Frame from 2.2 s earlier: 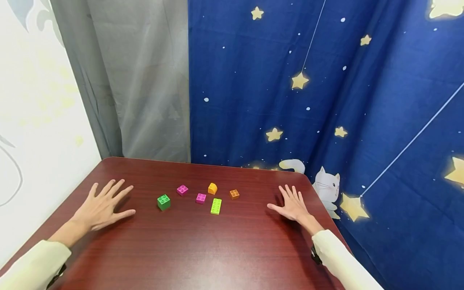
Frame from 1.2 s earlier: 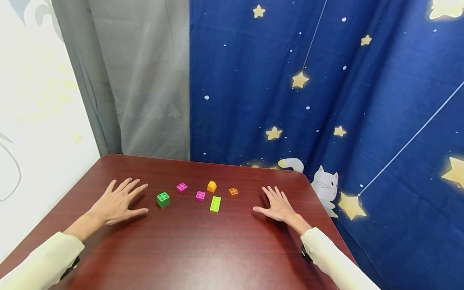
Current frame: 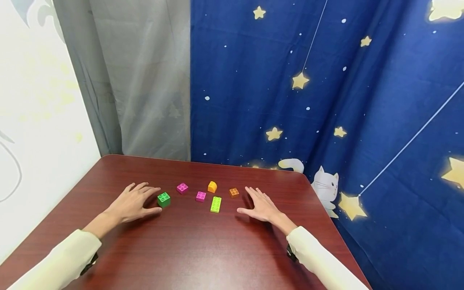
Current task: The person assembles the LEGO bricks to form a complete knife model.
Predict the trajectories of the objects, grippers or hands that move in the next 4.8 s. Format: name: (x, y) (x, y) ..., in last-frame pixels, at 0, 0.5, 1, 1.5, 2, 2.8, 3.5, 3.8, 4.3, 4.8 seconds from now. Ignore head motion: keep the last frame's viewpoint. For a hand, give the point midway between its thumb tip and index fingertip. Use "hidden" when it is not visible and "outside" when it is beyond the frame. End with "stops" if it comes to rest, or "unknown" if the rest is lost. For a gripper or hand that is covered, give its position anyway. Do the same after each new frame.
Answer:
dark green square LEGO brick: (164, 200) (164, 200) (164, 200) (164, 199) (167, 200) (175, 204) (182, 205) (182, 205) (184, 205) (186, 205)
left hand: (156, 200) (159, 200) (159, 202) (160, 201) (162, 202) (170, 206) (177, 207) (177, 207) (179, 208) (181, 208)
right hand: (238, 199) (230, 200) (223, 202) (218, 202) (213, 205) (210, 205) (211, 206) (212, 208) stops

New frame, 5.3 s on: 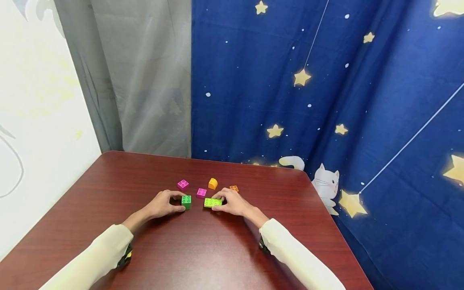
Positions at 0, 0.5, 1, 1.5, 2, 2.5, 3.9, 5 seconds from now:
lime green rectangular LEGO plate: (213, 203) (204, 197) (195, 196) (190, 197) (188, 198) stops
right hand: (208, 205) (198, 200) (189, 198) (184, 199) stops

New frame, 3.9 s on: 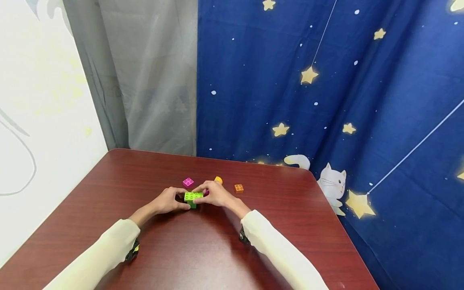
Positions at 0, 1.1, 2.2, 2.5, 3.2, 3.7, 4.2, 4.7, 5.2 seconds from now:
right hand: (188, 198) (186, 198) (187, 199) (187, 199) (187, 199) (188, 198) (202, 189) (223, 184) (235, 185)

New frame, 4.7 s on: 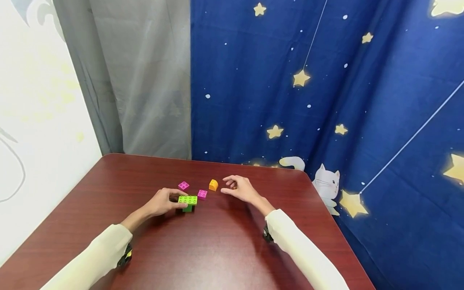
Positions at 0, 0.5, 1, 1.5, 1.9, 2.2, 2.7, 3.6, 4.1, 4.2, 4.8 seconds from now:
orange-brown square LEGO brick: (234, 190) (234, 190) (234, 190) (234, 191) (234, 191) (233, 191) (222, 190) (204, 191) (195, 193) (193, 194) (190, 197)
right hand: (218, 186) (230, 188) (229, 190) (229, 192) (229, 192) (228, 193) (217, 193) (198, 193) (189, 196) (188, 196) (184, 199)

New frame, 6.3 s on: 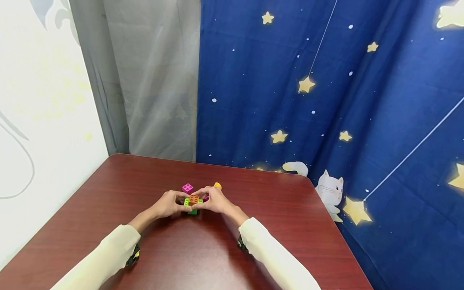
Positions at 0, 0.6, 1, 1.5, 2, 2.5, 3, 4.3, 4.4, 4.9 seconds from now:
right hand: (188, 202) (188, 203) (187, 203) (185, 201) (185, 202) (185, 201) (192, 192) (199, 196) stops

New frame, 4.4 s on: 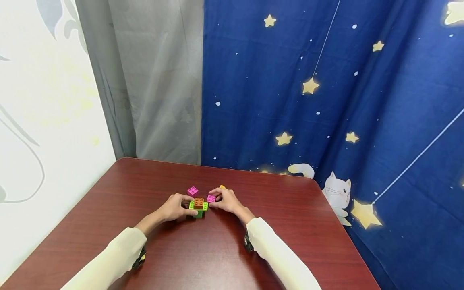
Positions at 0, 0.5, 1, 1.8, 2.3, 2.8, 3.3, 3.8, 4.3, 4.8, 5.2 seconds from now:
pink square LEGO brick: (211, 199) (213, 197) (214, 195) (207, 193) (202, 196) stops
right hand: (204, 199) (207, 198) (208, 196) (200, 195) (195, 198) (193, 199) (193, 200) stops

